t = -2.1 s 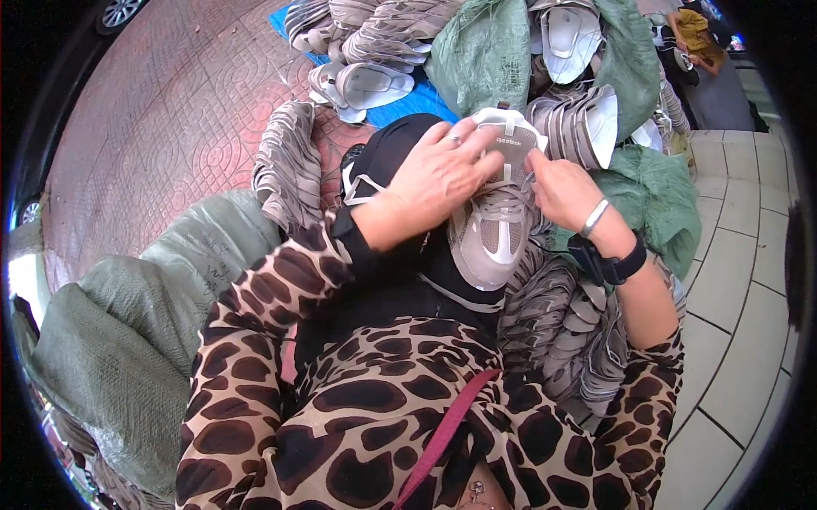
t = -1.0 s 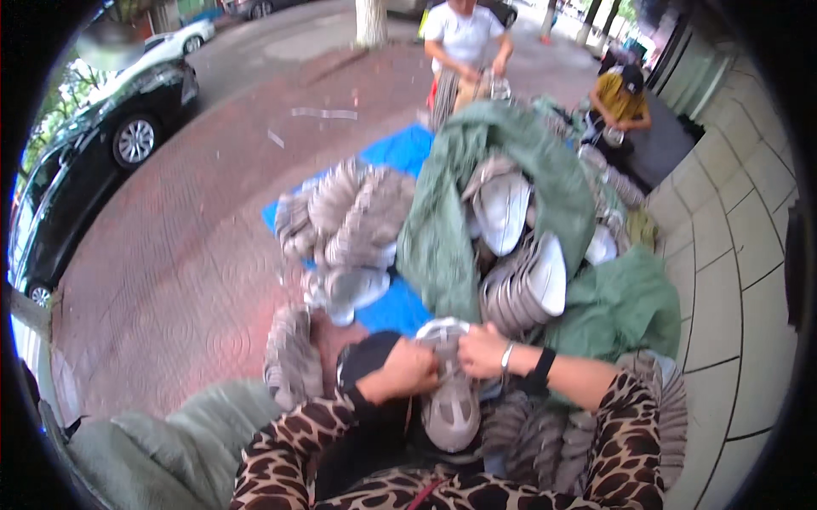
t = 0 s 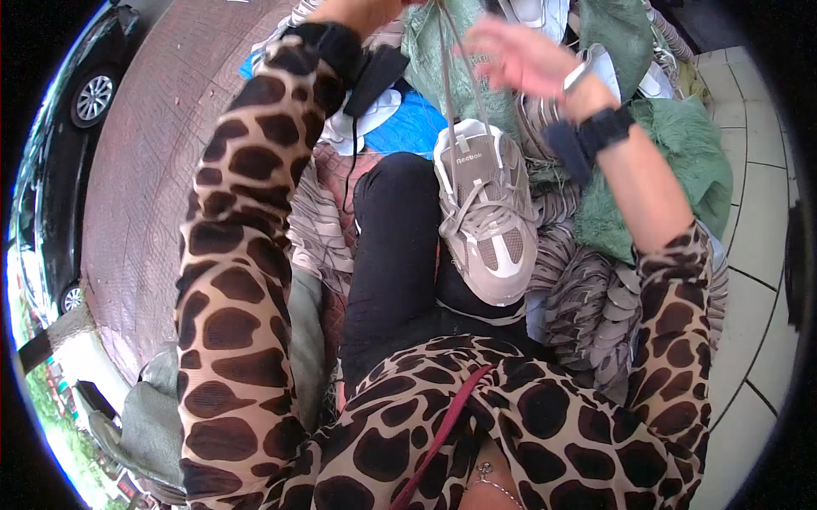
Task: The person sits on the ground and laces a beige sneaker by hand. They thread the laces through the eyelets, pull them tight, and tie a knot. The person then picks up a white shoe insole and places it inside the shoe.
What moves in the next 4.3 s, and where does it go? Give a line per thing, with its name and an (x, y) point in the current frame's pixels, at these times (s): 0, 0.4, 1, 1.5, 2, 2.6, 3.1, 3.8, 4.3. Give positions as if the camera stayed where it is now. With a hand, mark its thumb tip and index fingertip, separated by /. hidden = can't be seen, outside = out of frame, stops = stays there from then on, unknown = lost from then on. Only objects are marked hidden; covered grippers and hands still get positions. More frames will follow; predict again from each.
beige shoelace: (477, 198) (487, 203) (488, 204) (486, 212) (489, 142) (458, 155) (485, 207) (486, 203) (484, 211)
left hand: outside (460, 136)/(446, 123) (449, 222)/(441, 210) (461, 207)/(439, 197) (496, 218)/(497, 202) (509, 260)/(529, 232) (483, 236)/(480, 209) (469, 151)/(472, 167) (449, 126)/(457, 140)
right hand: (480, 20)/(471, 41) (498, 27)/(483, 42) (506, 29)/(497, 49) (454, 27)/(444, 46) (438, 28)/(436, 51) (444, 24)/(455, 50) outside/(456, 21) outside/(476, 1) (515, 202)/(514, 196)

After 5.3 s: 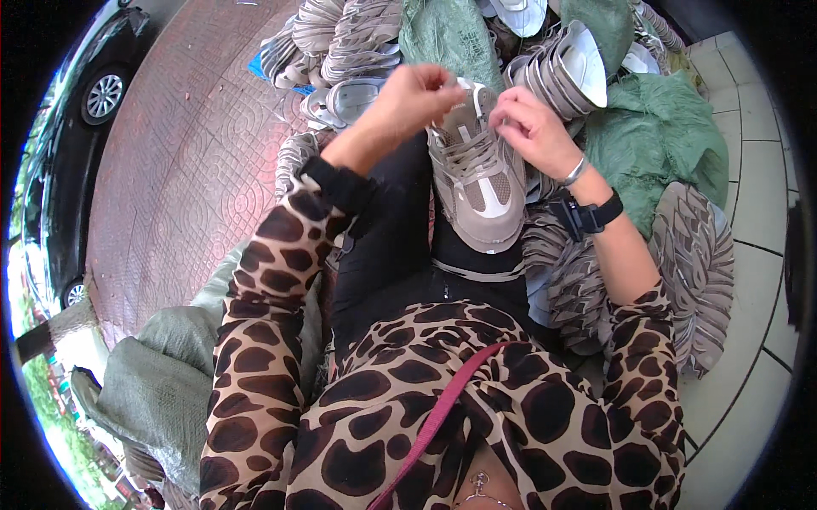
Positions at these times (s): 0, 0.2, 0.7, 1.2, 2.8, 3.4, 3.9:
beige shoelace: (470, 153) (477, 154) (474, 155) (479, 161) (479, 164) (483, 168) (473, 166)
left hand: (464, 95)/(458, 102) (462, 144)/(453, 139) (458, 148)/(442, 143) (462, 152)/(447, 149) (457, 150)/(445, 148) (465, 150)/(457, 150) (407, 79)/(401, 65)
right hand: (505, 130)/(501, 123) (498, 143)/(500, 136) (508, 149)/(499, 141) (504, 152)/(509, 147) (499, 130)/(501, 128) (499, 151)/(502, 151) (490, 149)/(492, 147)

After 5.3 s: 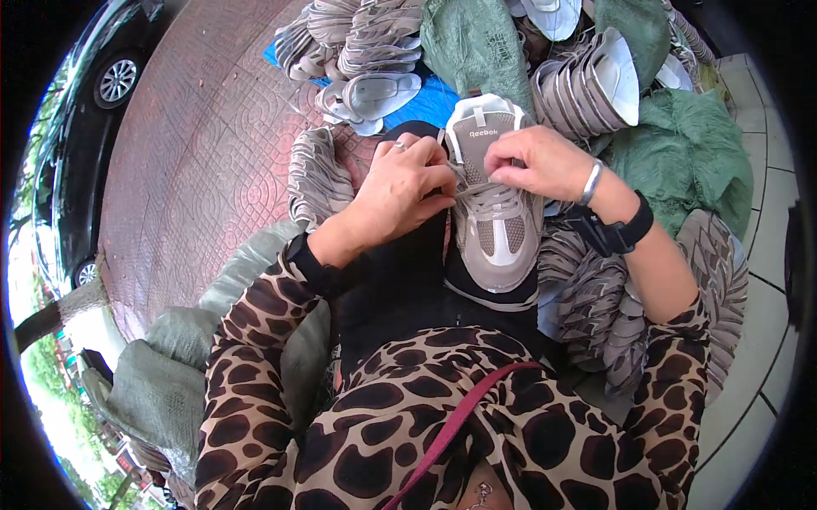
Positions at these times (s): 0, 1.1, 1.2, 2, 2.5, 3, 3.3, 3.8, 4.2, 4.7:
beige shoelace: (489, 194) (491, 185) (491, 185) (553, 149) (525, 164) (564, 147) (639, 164) (492, 194) (466, 185) (472, 186)
left hand: (445, 201)/(445, 191) (431, 153)/(438, 140) (432, 148)/(444, 136) (544, 167)/(539, 171) (656, 143)/(644, 142) (501, 166)/(505, 154) (617, 201)/(611, 206) (458, 197)/(459, 205) (340, 191)/(348, 200) (453, 111)/(465, 119)
right hand: (496, 173)/(497, 167) (499, 83)/(488, 64) (501, 94)/(482, 77) (623, 125)/(621, 117) (530, 189)/(520, 158) (732, 126)/(712, 111) (748, 181)/(747, 148) (534, 184)/(532, 209) (559, 187)/(551, 200) (469, 134)/(485, 152)

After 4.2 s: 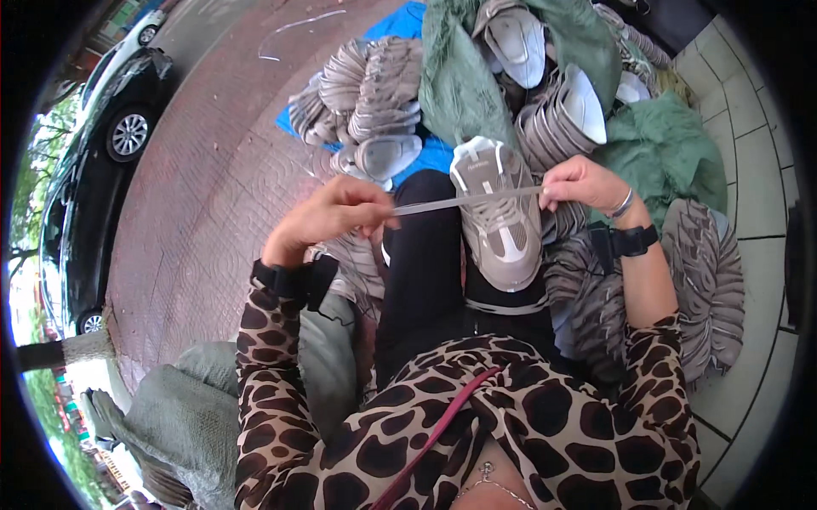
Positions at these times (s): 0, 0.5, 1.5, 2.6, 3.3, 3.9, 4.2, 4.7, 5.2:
beige shoelace: (479, 199) (483, 198) (484, 200) (493, 191) (499, 201) (493, 207) (492, 203) (498, 198) (482, 185)
left hand: (384, 212)/(389, 222) (464, 144)/(471, 152) (469, 195)/(464, 194) (452, 138)/(451, 126) (473, 135)/(476, 139) (478, 147)/(486, 141) (477, 134)/(476, 133) (497, 149)/(493, 141) (384, 167)/(378, 162)
right hand: (546, 190)/(542, 203) (476, 159)/(489, 173) (501, 191)/(491, 190) (571, 169)/(563, 165) (630, 239)/(631, 230) (517, 166)/(509, 154) (519, 166)/(518, 160) (515, 162)/(508, 149) (495, 167)/(485, 161)

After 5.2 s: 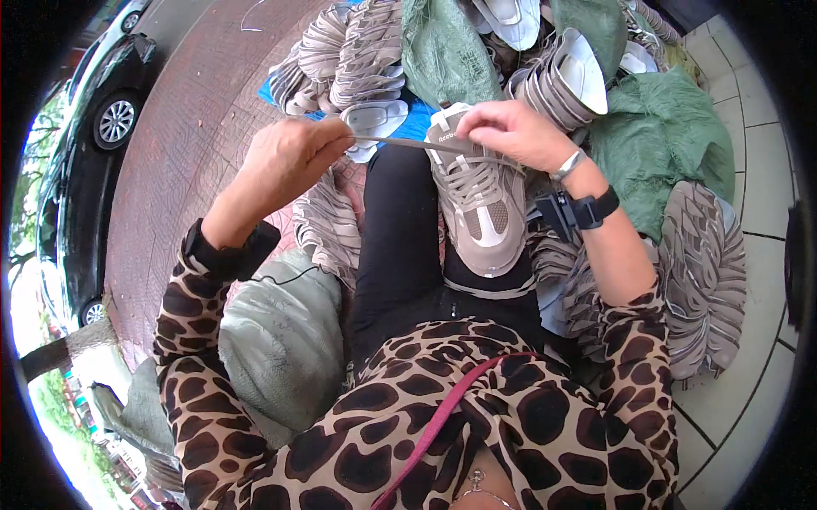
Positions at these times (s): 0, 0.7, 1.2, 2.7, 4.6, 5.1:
beige shoelace: (460, 159) (460, 180) (474, 176) (477, 174) (477, 178) (481, 169)
left hand: (345, 144)/(339, 138) (442, 171)/(449, 191) (383, 181)/(386, 166) (475, 221)/(466, 208) (455, 167)/(449, 157) (455, 167)/(446, 152)
right hand: (477, 138)/(466, 131) (472, 159)/(453, 140) (551, 160)/(532, 132) (487, 204)/(484, 206) (480, 152)/(482, 145) (516, 161)/(518, 151)

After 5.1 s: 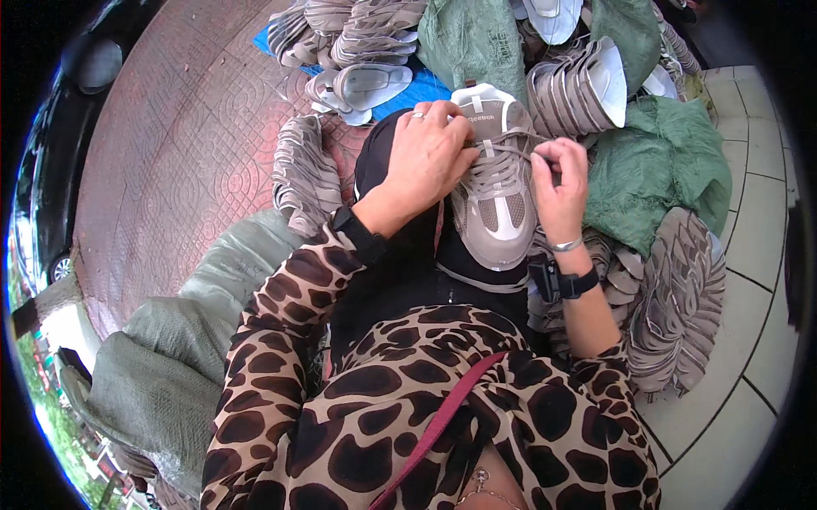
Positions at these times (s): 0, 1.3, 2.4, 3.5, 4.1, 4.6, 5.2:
left hand: (470, 152)/(464, 134) (182, 228)/(185, 219) (454, 165)/(449, 162) (455, 152)/(466, 137) (475, 65)/(475, 72) outside/(510, 5) (468, 198)/(465, 164)
right hand: (534, 158)/(540, 149) (662, 191)/(658, 180) (543, 154)/(540, 160) (525, 143)/(521, 118) (507, 28)/(501, 38) outside (522, 32)/(501, 43)

